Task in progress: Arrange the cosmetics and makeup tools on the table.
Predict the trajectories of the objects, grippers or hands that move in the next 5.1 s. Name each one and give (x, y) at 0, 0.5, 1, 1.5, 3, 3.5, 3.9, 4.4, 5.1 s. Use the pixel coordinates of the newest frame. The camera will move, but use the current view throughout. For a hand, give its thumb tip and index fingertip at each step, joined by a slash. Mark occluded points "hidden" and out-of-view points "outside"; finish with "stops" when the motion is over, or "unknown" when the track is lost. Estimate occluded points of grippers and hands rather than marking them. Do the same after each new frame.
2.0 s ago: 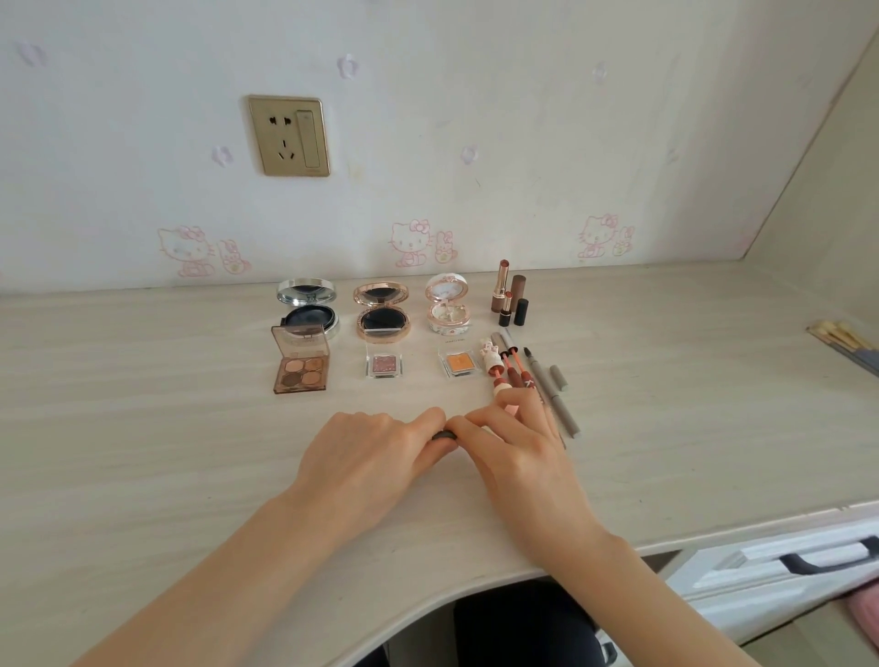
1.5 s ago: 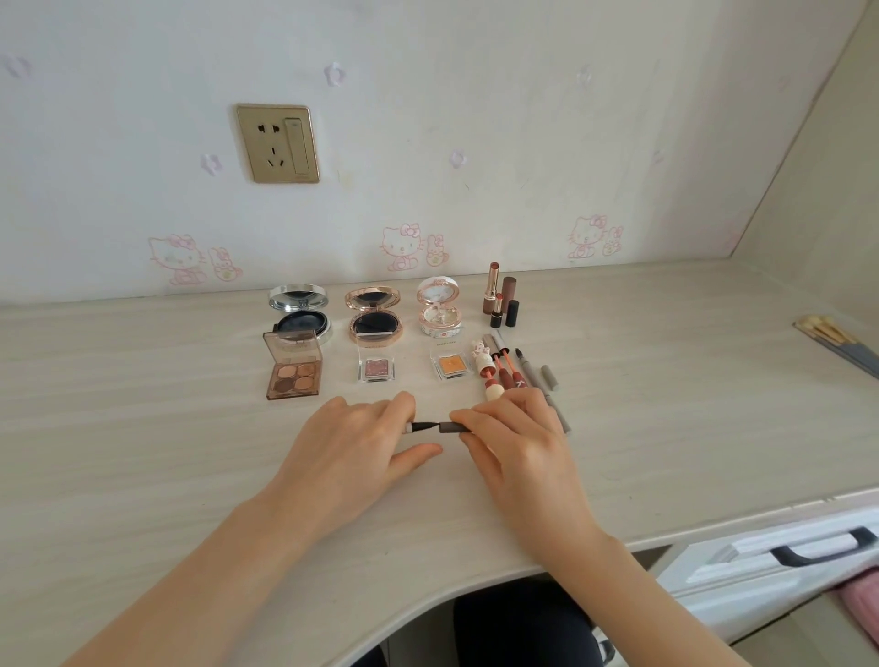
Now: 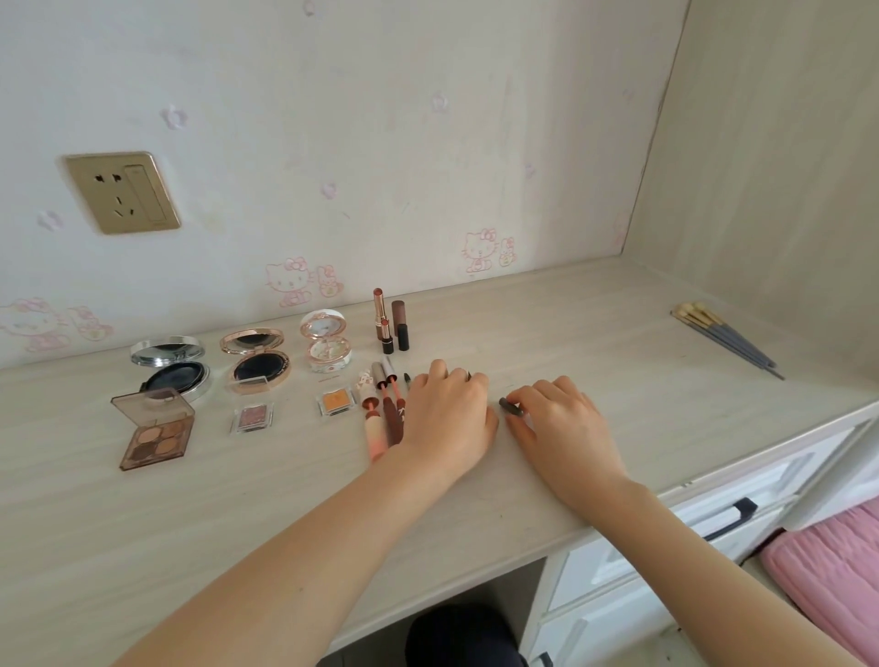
white eyeliner pen: (477, 399) (470, 422) (444, 415) (435, 414) (443, 400) stops
dark gray eyeliner cap: (511, 407) (504, 411) (470, 404) (446, 397) stops
thin blue-handled detail brush: hidden hidden hidden hidden hidden (721, 339) (709, 339) (679, 355) (628, 326)
left hand: (490, 398)/(480, 386) (495, 443)/(491, 413) (475, 434)/(461, 400) (462, 423)/(452, 399) (651, 364)/(653, 356) (723, 350)/(723, 322) (713, 348)/(706, 332) (688, 328)/(672, 336) (608, 332)/(605, 319)
right hand: (513, 409)/(514, 406) (518, 416)/(505, 402) (480, 406)/(473, 397) (458, 401)/(445, 392) (726, 351)/(715, 341) (765, 325)/(752, 322) (742, 324)/(738, 333) (742, 330)/(738, 337) (758, 324)/(757, 331)

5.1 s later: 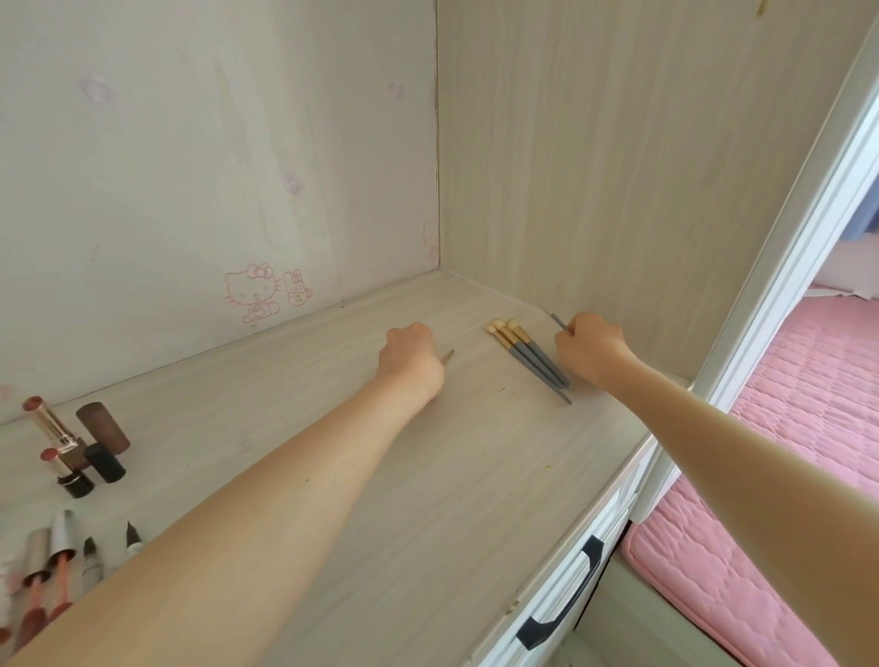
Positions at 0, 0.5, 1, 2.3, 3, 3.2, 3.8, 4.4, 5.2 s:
thin blue-handled detail brush: (442, 362) (502, 338) (449, 368) (415, 370) (140, 492) outside hidden hidden hidden
blue-handled eyeshadow brush: (529, 364) (529, 364) (538, 374) (413, 367) outside hidden hidden hidden hidden
bunch of blue-handled makeup brushes: (540, 353) (549, 354) (563, 347) (528, 351) (332, 460) (183, 548) outside outside outside
left hand: (421, 373)/(418, 357) (510, 336)/(497, 343) (539, 359)/(510, 350) (424, 364)/(440, 351) (169, 466)/(207, 423) outside unknown
right hand: (568, 333)/(569, 340) (541, 348)/(554, 354) (554, 337)/(550, 353) (538, 358)/(535, 355) (313, 446)/(302, 456) (170, 528)/(152, 533) outside outside outside

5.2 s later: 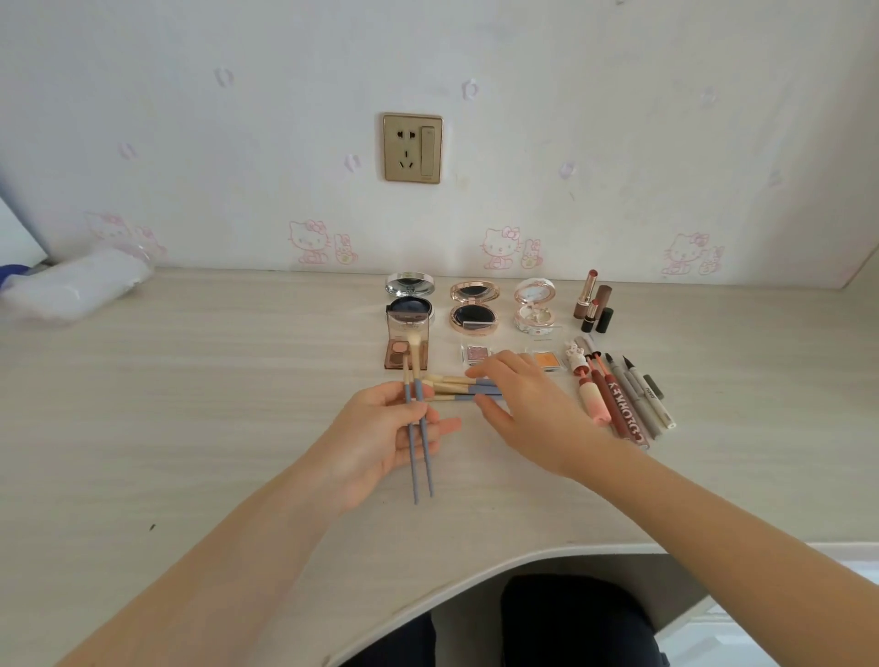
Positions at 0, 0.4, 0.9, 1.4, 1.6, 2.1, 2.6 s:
thin blue-handled detail brush: (411, 428) (422, 394) (463, 438) (480, 441) (476, 442) (477, 426) (481, 424)
blue-handled eyeshadow brush: (422, 413) (426, 382) (455, 421) (478, 427) (479, 423) stops
left hand: (425, 408)/(436, 395) (436, 387)/(435, 376) (434, 411)/(425, 373) (443, 446)/(459, 426) (443, 446)/(458, 420) (462, 423)/(472, 380) (464, 417)/(474, 375)
right hand: (478, 393)/(467, 371) (459, 440)/(464, 442) (522, 432)/(520, 437) (550, 427)/(536, 419) (537, 441)/(524, 427) (518, 414)/(504, 374) (512, 412)/(505, 368)

